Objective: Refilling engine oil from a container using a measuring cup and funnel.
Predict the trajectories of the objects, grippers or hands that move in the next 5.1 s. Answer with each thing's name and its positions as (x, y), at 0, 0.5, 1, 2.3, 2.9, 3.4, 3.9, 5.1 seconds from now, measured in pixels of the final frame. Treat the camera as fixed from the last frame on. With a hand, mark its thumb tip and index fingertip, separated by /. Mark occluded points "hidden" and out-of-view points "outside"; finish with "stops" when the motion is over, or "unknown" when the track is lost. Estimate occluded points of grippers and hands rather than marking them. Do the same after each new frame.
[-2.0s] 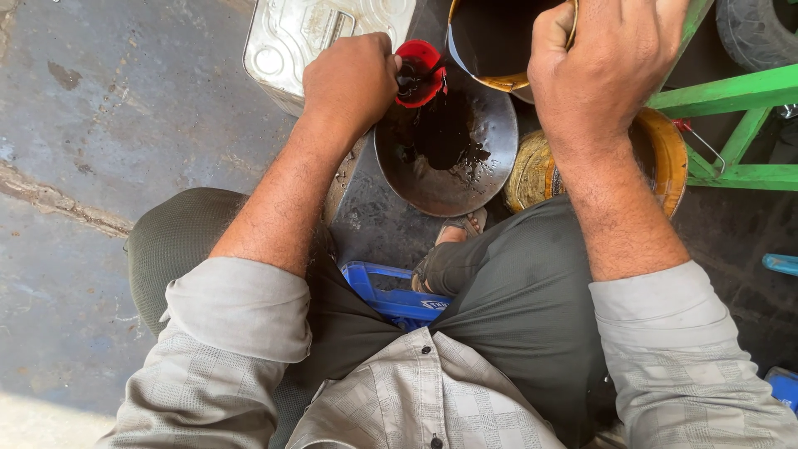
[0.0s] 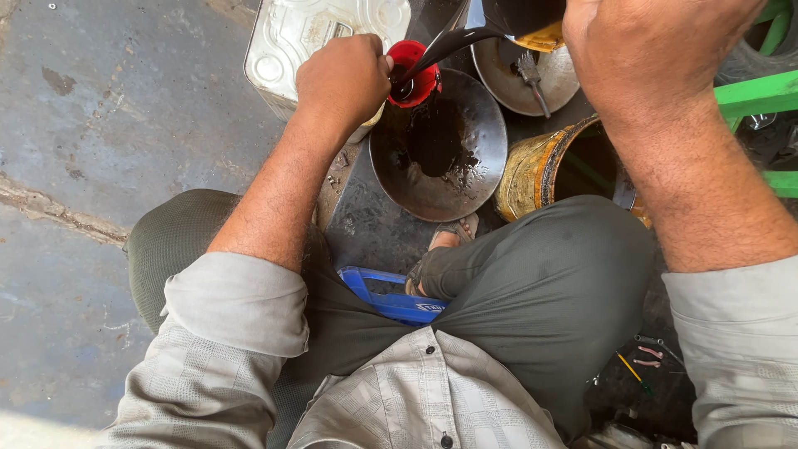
oil-stained yellow measuring cup: hidden hidden (504, 28) (618, 61) (626, 176) (600, 161) (592, 167) (641, 192)
red plastic funnel: (410, 74) (409, 73) (413, 73) (409, 73) (397, 73) (397, 68) stops
left hand: (387, 60)/(376, 65) (387, 60)/(375, 64) (389, 59)/(377, 64) (387, 60)/(372, 68) (379, 59)/(356, 68) (383, 50)/(361, 62) (379, 51)/(359, 62) (375, 52)/(353, 56)

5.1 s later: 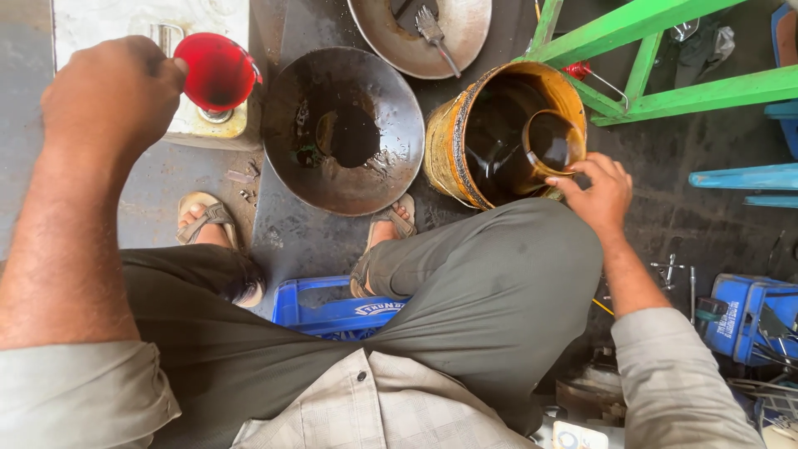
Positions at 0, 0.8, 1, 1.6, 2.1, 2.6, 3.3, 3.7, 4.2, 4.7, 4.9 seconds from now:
oil-stained yellow measuring cup: (550, 145) (431, 89) (376, 96) (293, 98) (306, 100) (329, 99) (334, 87) (325, 84) (316, 82) (310, 75) (311, 70)
red plastic funnel: (213, 72) (218, 79) (220, 82) (232, 85) (234, 86) (237, 86) (239, 84) (241, 82) (239, 86) stops
left hand: (176, 65)/(160, 73) (180, 69)/(168, 56) (178, 72)/(175, 60) (189, 64)/(194, 53) (187, 67)/(194, 53) (191, 64)/(198, 53) (194, 65)/(198, 51) stops
right hand: (550, 181)/(572, 171) (471, 137)/(497, 110) (426, 139)/(438, 104) (355, 123)/(349, 93) (366, 123)/(359, 86) (392, 113)/(370, 70) (402, 100)/(381, 46) (395, 97)/(366, 45) (386, 85)/(348, 43) (377, 89)/(338, 34) (378, 83)/(343, 31)

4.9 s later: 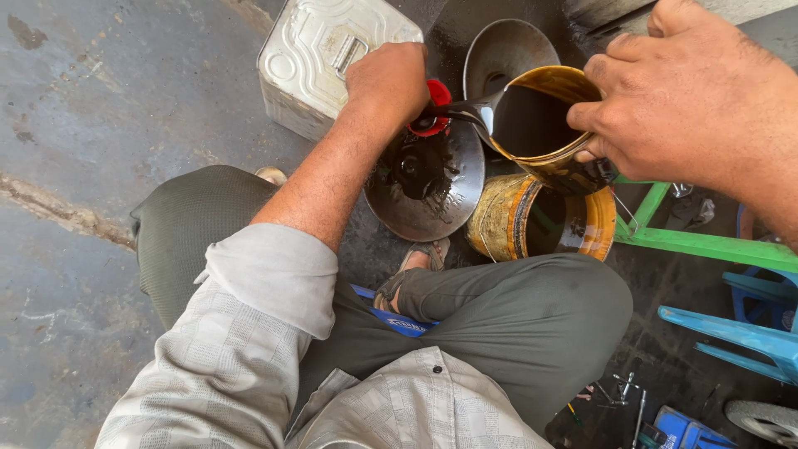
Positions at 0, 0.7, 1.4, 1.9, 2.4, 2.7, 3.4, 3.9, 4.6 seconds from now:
oil-stained yellow measuring cup: (549, 125) (550, 128) (524, 127) (491, 125) (478, 118) (498, 129) (606, 242) (554, 219) (550, 216)
left hand: (411, 88)/(417, 72) (413, 89)/(417, 71) (418, 88)/(419, 74) (420, 93)/(422, 77) (417, 91)/(422, 77) (416, 94)/(421, 79) (415, 94)/(411, 88) (414, 96)/(410, 89) (409, 96)/(405, 90)
right hand: (601, 150)/(587, 111) (598, 155)/(580, 116) (568, 156)/(564, 122) (546, 146)/(558, 128) (533, 132)/(528, 119) (549, 161)/(544, 135) (605, 267)/(624, 255) (569, 239)/(565, 223) (556, 237)/(561, 225)

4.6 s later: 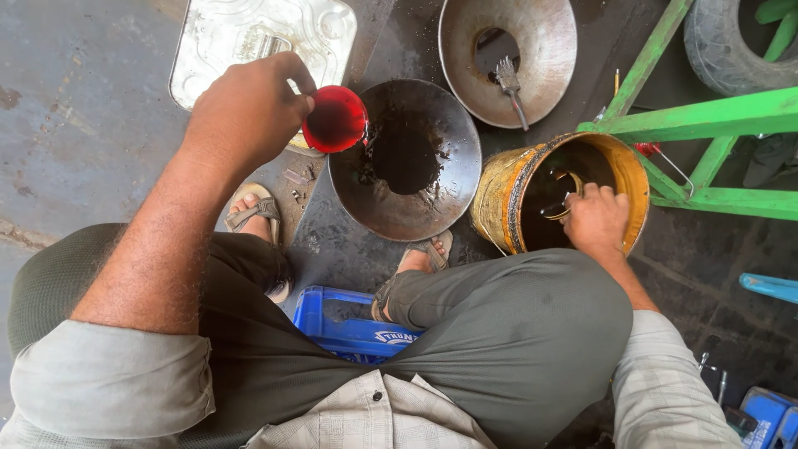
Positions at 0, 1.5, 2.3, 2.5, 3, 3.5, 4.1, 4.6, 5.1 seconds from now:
oil-stained yellow measuring cup: (557, 196) (543, 160) (395, 172) (396, 167) (410, 174) (422, 179) (427, 174) (425, 169) (421, 158)
left hand: (306, 101)/(304, 94) (292, 100)/(297, 91) (303, 102)/(310, 86) (306, 102)/(308, 87) (307, 101)/(308, 84) stops
right hand: (566, 220)/(571, 205) (566, 221)/(610, 209) (444, 217)/(456, 183) (443, 209)/(456, 175) (460, 207)/(470, 165) (475, 210)/(473, 160) (482, 202)/(482, 151) (478, 191)/(482, 139) (484, 189)/(476, 123)

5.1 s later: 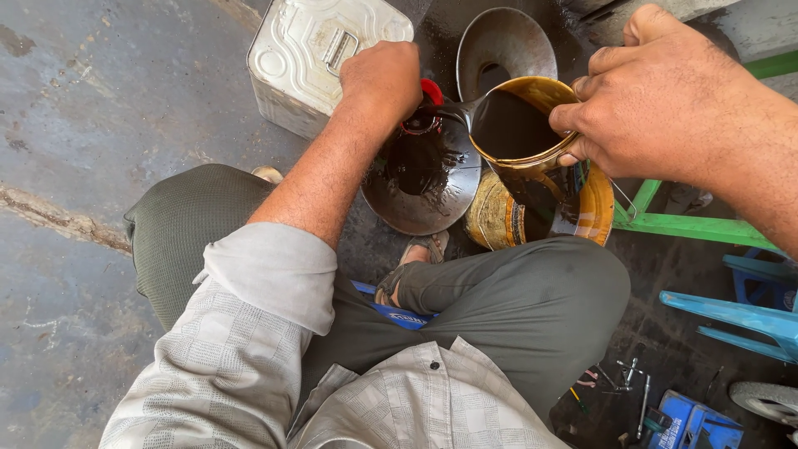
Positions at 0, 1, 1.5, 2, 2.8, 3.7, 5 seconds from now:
oil-stained yellow measuring cup: (527, 135) (526, 126) (501, 124) (470, 122) (445, 122) (436, 118) (503, 124)
red plastic funnel: (423, 106) (424, 106) (426, 104) (427, 103) (429, 91) (425, 84) (423, 100)
right hand: (581, 157)/(575, 112) (583, 151)/(562, 105) (561, 150)/(548, 111) (516, 150)/(527, 127) (491, 136)/(510, 131) (469, 116)/(452, 95) (534, 163)/(541, 133)

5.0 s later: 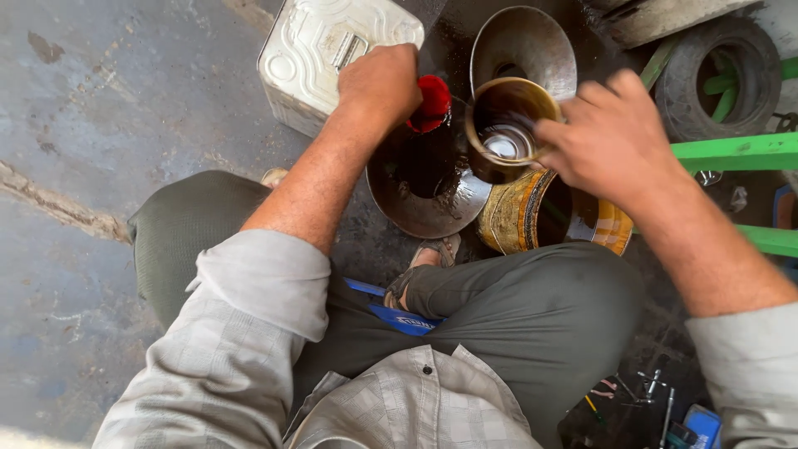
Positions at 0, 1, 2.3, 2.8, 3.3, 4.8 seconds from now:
oil-stained yellow measuring cup: (510, 127) (576, 216) (596, 217) (640, 180) (546, 145) (486, 152)
red plastic funnel: (428, 104) (454, 103) (454, 103) (430, 104) (423, 103) (424, 100)
left hand: (405, 86)/(407, 73) (413, 54)/(393, 46) (420, 61)/(397, 57) (411, 72)/(390, 60) (396, 87)/(388, 76) (399, 82)/(400, 77)
right hand: (542, 167)/(549, 137) (581, 227)/(583, 212) (589, 248)/(607, 245) (643, 222)/(675, 221) (571, 190)/(602, 168) (535, 164)/(525, 131)

